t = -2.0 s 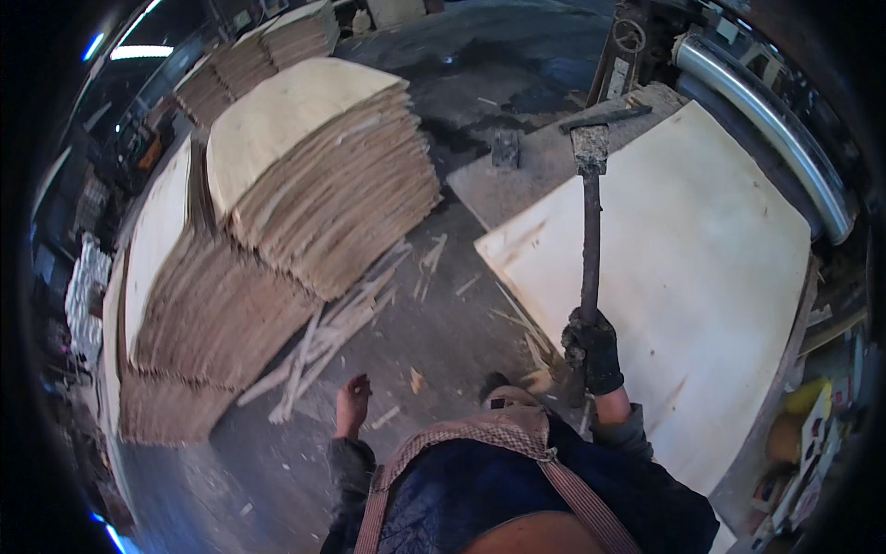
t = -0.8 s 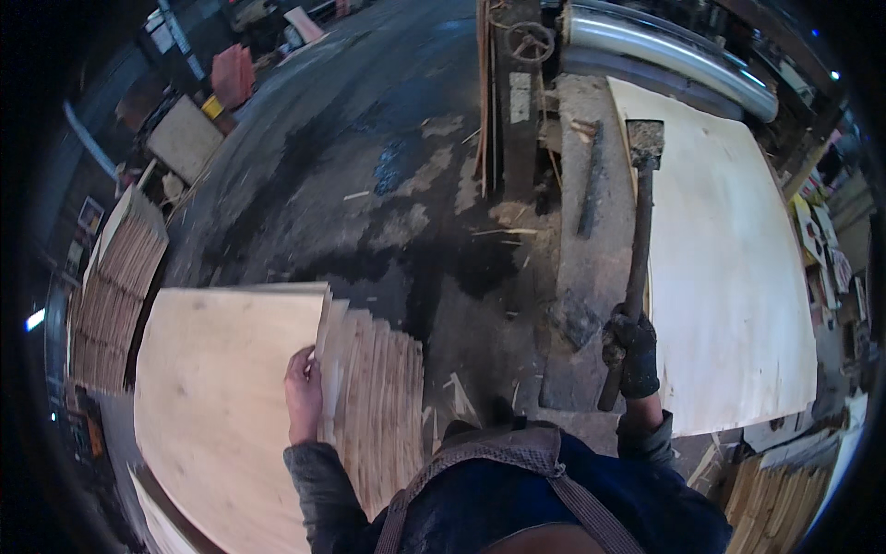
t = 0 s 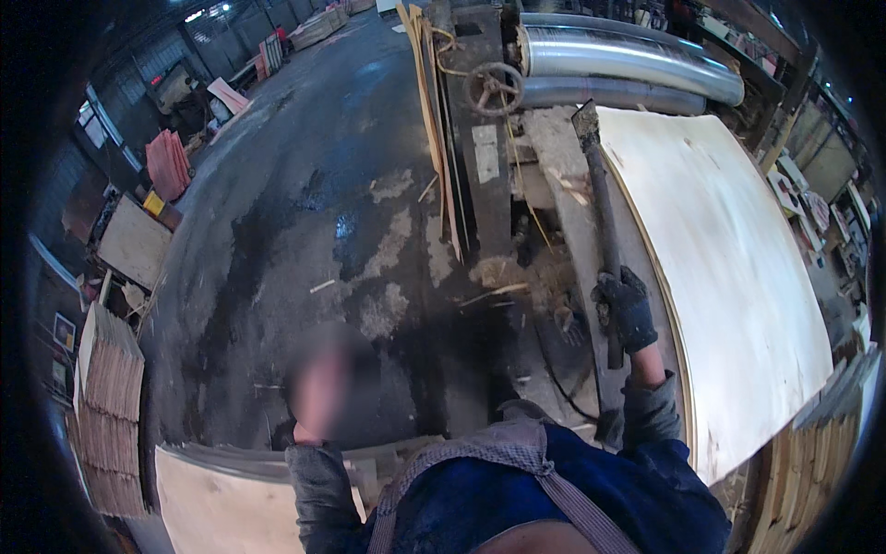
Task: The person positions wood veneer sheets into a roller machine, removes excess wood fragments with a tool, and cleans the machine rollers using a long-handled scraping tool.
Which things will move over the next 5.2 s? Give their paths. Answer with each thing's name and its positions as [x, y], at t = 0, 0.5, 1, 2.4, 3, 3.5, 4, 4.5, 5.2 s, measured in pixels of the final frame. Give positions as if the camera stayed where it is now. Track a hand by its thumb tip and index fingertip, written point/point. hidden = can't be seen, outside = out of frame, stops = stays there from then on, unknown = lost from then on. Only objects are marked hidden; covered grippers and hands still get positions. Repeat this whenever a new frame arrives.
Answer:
long-handled metal scraper: [606, 226] [554, 110] [547, 77] [535, 71] [538, 64] [567, 70] [539, 75] [540, 79] [525, 66]
left hand: [339, 372]/[335, 349] [371, 312]/[372, 288] [400, 265]/[400, 254] [459, 209]/[465, 214] [457, 217]/[460, 221] [461, 223]/[463, 225] [451, 232]/[455, 234] [466, 227]/[470, 229] [459, 200]/[462, 204]
right hand: [604, 276]/[603, 278] [555, 137]/[559, 143] [552, 99]/[549, 105] [538, 87]/[537, 94] [544, 82]/[546, 87] [568, 86]/[567, 90] [551, 97]/[550, 96] [545, 105]/[545, 107] [527, 78]/[527, 82]

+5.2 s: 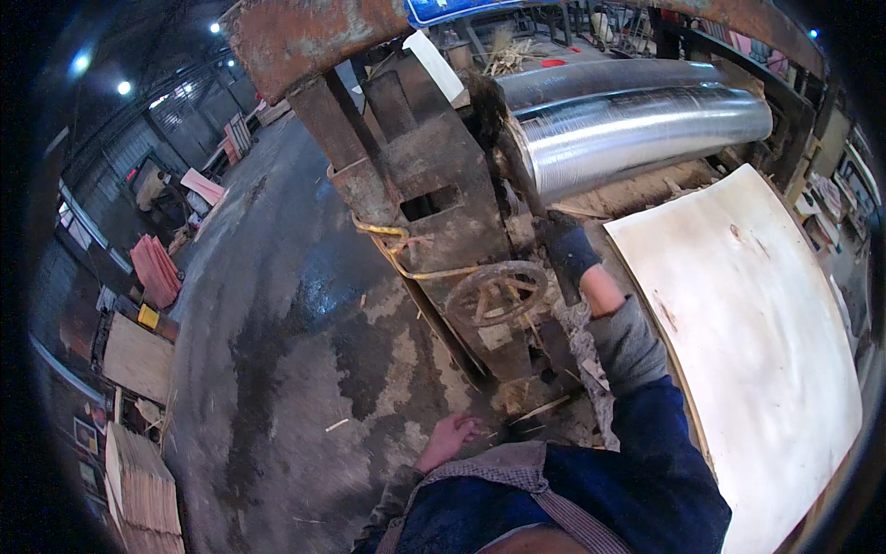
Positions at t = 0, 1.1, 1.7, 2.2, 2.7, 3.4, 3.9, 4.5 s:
long-handled metal scraper: [532, 197] [529, 183] [511, 180] [535, 196] [555, 211] [531, 187] [538, 212] [592, 124]
right hand: [538, 223]/[537, 222] [540, 229]/[544, 225] [520, 208]/[529, 207] [556, 237]/[561, 218] [585, 280]/[587, 265] [538, 220]/[541, 218] [563, 244]/[551, 243] [607, 145]/[598, 150]

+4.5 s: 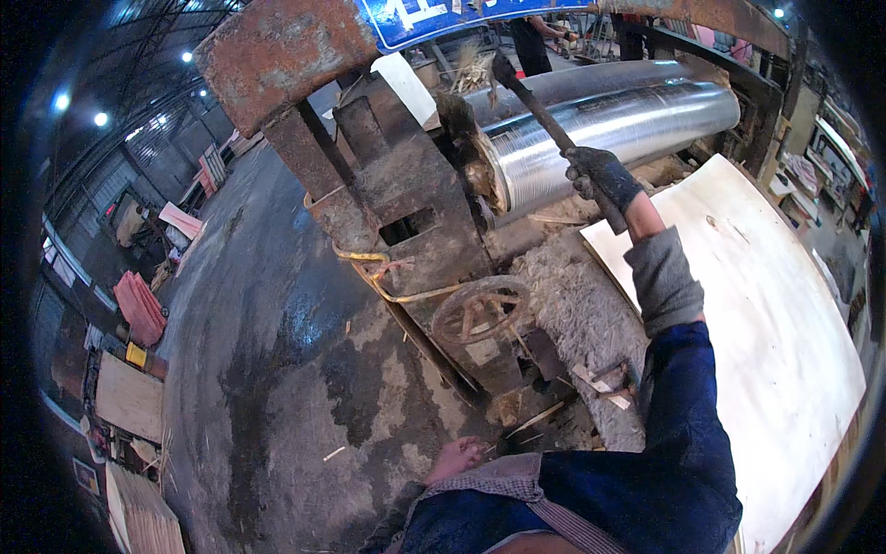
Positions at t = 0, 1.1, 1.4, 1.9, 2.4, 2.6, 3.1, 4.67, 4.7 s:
long-handled metal scraper: [556, 134] [549, 272] [532, 265] [533, 258] [530, 267] [532, 269] [518, 258] [546, 242] [545, 243]
left hand: [476, 447]/[476, 438] [493, 449]/[495, 442] [492, 449]/[492, 443] [504, 443]/[507, 437] stops
right hand: [573, 154]/[565, 159] [586, 339]/[580, 330] [544, 308]/[550, 290] [549, 293]/[547, 273] [552, 317]/[557, 287] [552, 318]/[556, 288] [532, 305]/[537, 277] [568, 261]/[556, 262] [567, 262]/[555, 263]

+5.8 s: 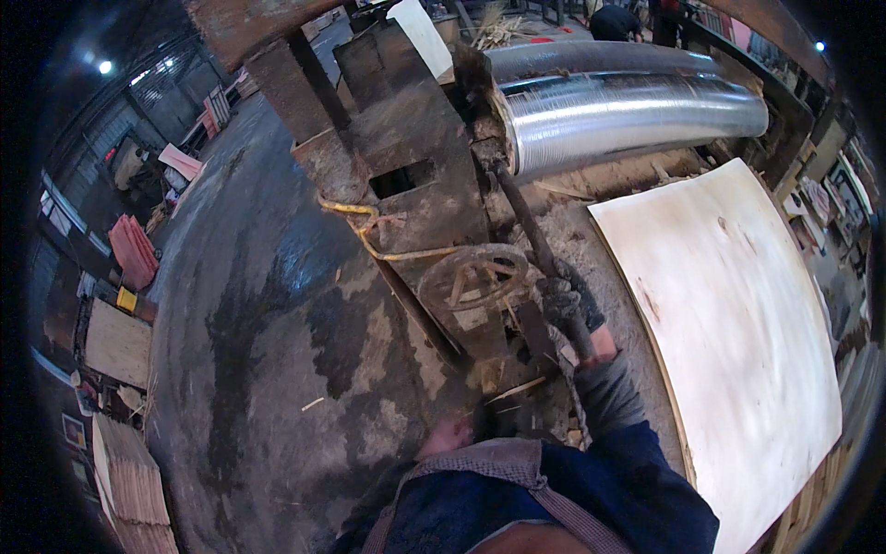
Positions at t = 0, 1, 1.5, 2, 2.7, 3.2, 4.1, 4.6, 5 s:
long-handled metal scraper: [534, 238] [520, 185] [525, 232] [511, 214] [514, 177] [513, 195] [600, 172] [545, 236] [516, 204]
left hand: [467, 432]/[468, 426] [474, 415]/[473, 407] [481, 421]/[481, 414] [477, 419]/[479, 412] [469, 419]/[470, 413] [474, 425]/[477, 418] [468, 426]/[470, 417] [474, 424]/[475, 417] [462, 431]/[461, 424]
right hand: [560, 263]/[533, 254] [535, 192]/[516, 187] [542, 246]/[517, 238] [524, 220]/[526, 231] [523, 183]/[505, 177] [511, 213]/[509, 211] [609, 217]/[619, 192] [562, 297]/[561, 278] [519, 232]/[524, 209]

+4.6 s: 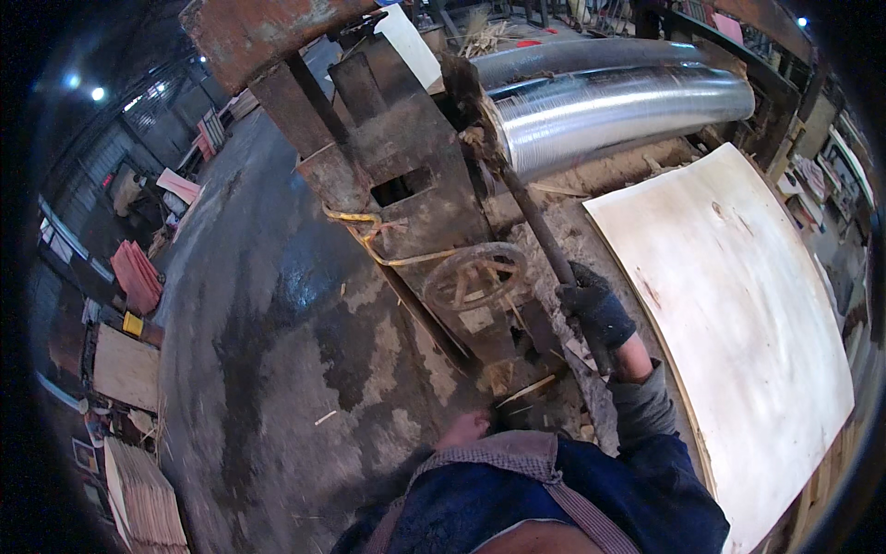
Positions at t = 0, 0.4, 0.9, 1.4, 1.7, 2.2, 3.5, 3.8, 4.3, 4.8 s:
long-handled metal scraper: [541, 233] [512, 205] [532, 215] [534, 218] [525, 223] [531, 230] [527, 230] [521, 234] [525, 239] [531, 241]
left hand: [486, 424]/[486, 417] [475, 432]/[473, 426] [478, 426]/[478, 416] [487, 416]/[489, 410] [519, 352]/[527, 336] [571, 258]/[579, 267] [565, 278]/[572, 285] [568, 291]/[564, 299] [578, 303]/[568, 305] [582, 294]/[574, 297]
right hand: [562, 291]/[560, 273] [516, 232]/[519, 209] [558, 268]/[561, 232] [557, 266]/[561, 230] [536, 257]/[541, 226] [513, 200]/[502, 200] [504, 200]/[499, 201] [512, 225]/[506, 223] [534, 268]/[528, 265] [531, 266]/[526, 264]

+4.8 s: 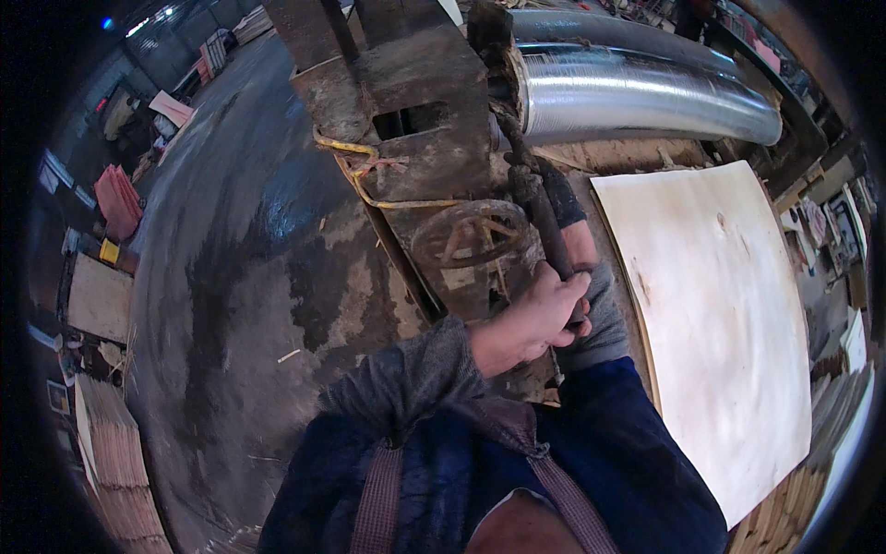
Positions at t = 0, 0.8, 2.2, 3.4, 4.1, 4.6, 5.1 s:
long-handled metal scraper: [539, 208] [532, 195] [524, 204] [496, 174] [507, 193] [496, 167] [507, 200]
left hand: [585, 277]/[575, 277] [575, 257]/[585, 264] [552, 247]/[554, 254] [399, 420]/[399, 417] [408, 406]/[410, 398] [403, 413]/[403, 403] [411, 408]/[410, 394]
right hand: [531, 234]/[526, 230] [517, 173]/[509, 170] [502, 180]/[503, 169] [479, 202]/[489, 189] [507, 219]/[505, 212] [494, 176]/[498, 174] [504, 213]/[512, 209]

